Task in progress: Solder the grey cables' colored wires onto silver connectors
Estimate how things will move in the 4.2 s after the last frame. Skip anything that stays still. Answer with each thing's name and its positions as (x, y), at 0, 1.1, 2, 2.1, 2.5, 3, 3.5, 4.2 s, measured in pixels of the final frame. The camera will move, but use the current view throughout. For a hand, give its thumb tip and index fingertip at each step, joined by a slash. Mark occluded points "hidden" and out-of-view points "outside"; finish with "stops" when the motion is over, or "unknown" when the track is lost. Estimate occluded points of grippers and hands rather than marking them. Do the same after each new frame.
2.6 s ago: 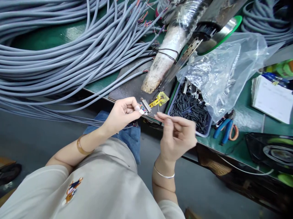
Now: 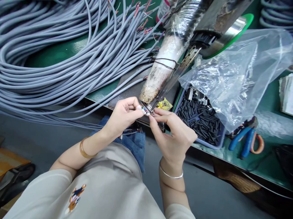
grey cable with silver connector: (145, 110) (142, 128) (118, 139) (118, 139) hidden hidden hidden hidden
grey cable with colored wires: hidden hidden (114, 82) (110, 92) (150, 146) (144, 127) (145, 134) (140, 128)
thin solder wire: hidden hidden hidden (192, 149) (173, 130) (161, 117) (179, 115) (171, 103)
left hand: (150, 112)/(137, 113) (146, 128)/(139, 127) (121, 83)/(122, 82) (116, 94)/(113, 91) (152, 151)/(152, 152) (149, 135)/(147, 130) (144, 137)/(146, 141) (150, 139)/(141, 128)

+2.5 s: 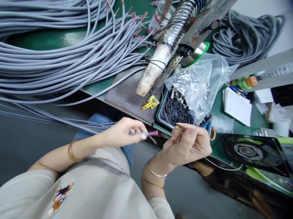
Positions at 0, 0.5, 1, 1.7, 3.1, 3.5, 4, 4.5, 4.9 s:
grey cable with colored wires: (144, 134) (139, 117) (139, 124) (135, 119) (138, 118) (139, 118) (139, 119) stops
thin solder wire: (164, 117) (152, 109) (167, 107) (161, 97) (154, 112) (155, 111) (155, 111) (155, 113) (155, 109)
left hand: (146, 137)/(146, 138) (144, 123)/(141, 120) (139, 127)/(139, 130) (145, 126)/(136, 119) (149, 122)/(139, 121) (149, 120)/(139, 120) (148, 122)/(139, 121) (146, 122)/(139, 122) (149, 126)/(141, 122)
right hand: (189, 126)/(176, 124) (144, 118)/(142, 119) (145, 126)/(142, 128) (145, 118)/(143, 116) (143, 118)/(142, 120) (144, 118)/(143, 118) (143, 118)/(142, 119) (143, 118)/(143, 121) (143, 119)/(144, 121)

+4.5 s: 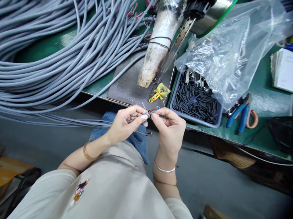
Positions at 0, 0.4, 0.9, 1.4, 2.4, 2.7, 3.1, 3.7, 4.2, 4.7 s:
grey cable with colored wires: (145, 115) (147, 116) (147, 118) (145, 115) (146, 121) stops
thin solder wire: (164, 105) (163, 101) (163, 96) (162, 91) (167, 99) (166, 99) (165, 99) (168, 98) stops
left hand: (153, 118)/(146, 118) (156, 122)/(148, 117) (155, 124)/(151, 121) (153, 118)/(147, 118) (150, 122)/(151, 122) (150, 123)/(151, 123) (150, 124)/(151, 124) (148, 122)/(151, 123) (151, 124)/(152, 124) (150, 126)/(149, 126)
right hand: (150, 113)/(151, 115) (150, 114)/(152, 115) (152, 115)/(154, 117) (154, 115)/(152, 118) (156, 119)/(154, 120) (153, 120)/(154, 120) (154, 119)/(153, 119) (154, 121)/(151, 119) (155, 121)/(156, 121) (155, 121)/(154, 123)

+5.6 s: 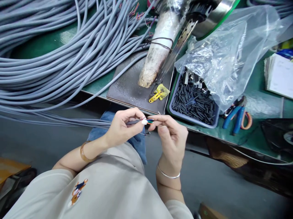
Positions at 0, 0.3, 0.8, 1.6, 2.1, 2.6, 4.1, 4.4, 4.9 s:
grey cable with colored wires: (142, 122) (143, 126) (141, 126) (144, 130) (115, 100) (130, 106) (139, 107) (141, 108) (141, 109)
silver connector: hidden hidden hidden hidden hidden (223, 112) (160, 108) (158, 110) (158, 107)
thin solder wire: (160, 113) (162, 108) (166, 97) hidden hidden (199, 88) (170, 92) (175, 89) (167, 89)
left hand: (150, 124)/(143, 125) (151, 129)/(141, 130) (156, 134)/(142, 133) (146, 133)/(136, 133) (121, 97)/(115, 100) (136, 107)/(127, 106) (145, 107)/(134, 107) (147, 108)/(137, 108) (150, 110)/(138, 110)
right hand: (157, 121)/(150, 120) (161, 119)/(158, 129) (145, 124)/(147, 134) (197, 98)/(202, 101) (186, 78)/(187, 75) (224, 114)/(236, 121) (160, 116)/(161, 116) stops

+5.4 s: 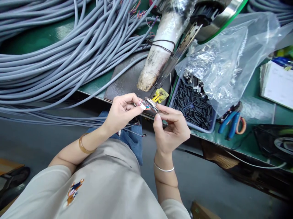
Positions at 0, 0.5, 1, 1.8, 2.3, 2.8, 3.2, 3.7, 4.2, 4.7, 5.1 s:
silver connector: (152, 105) (153, 102) (153, 103) (152, 101) (150, 103) (151, 102) (151, 101) (150, 102) stops
right hand: (155, 115)/(156, 118) (156, 112)/(157, 115) (156, 113)/(156, 115) (153, 110)/(155, 113) (152, 112)/(153, 115) (152, 110)/(155, 113) (152, 109)/(154, 112) (151, 110)/(154, 112) (151, 109)/(152, 110) stops

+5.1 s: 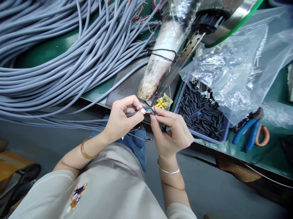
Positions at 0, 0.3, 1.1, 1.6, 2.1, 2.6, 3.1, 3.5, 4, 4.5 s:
grey cable with colored wires: (143, 111) (142, 112) (142, 113) (142, 110) (142, 110) (143, 111) (143, 108) (142, 108) (143, 108) (140, 116)
left hand: (147, 112)/(140, 114) (146, 114)/(139, 114) (145, 115)/(139, 115) (145, 112)/(139, 112) (146, 112)/(140, 112) (147, 113)/(139, 113) (149, 109)/(141, 110) (147, 111)/(138, 110) (147, 111)/(138, 111) (144, 120)/(140, 118)
right hand: (150, 116)/(152, 118) (148, 118)/(150, 122) (149, 118)/(150, 121) (149, 115)/(150, 118) (148, 117)/(150, 120) (149, 115)/(150, 117) (149, 112)/(150, 113) (148, 113)/(151, 117) (148, 113)/(151, 117) (167, 128)/(165, 124)

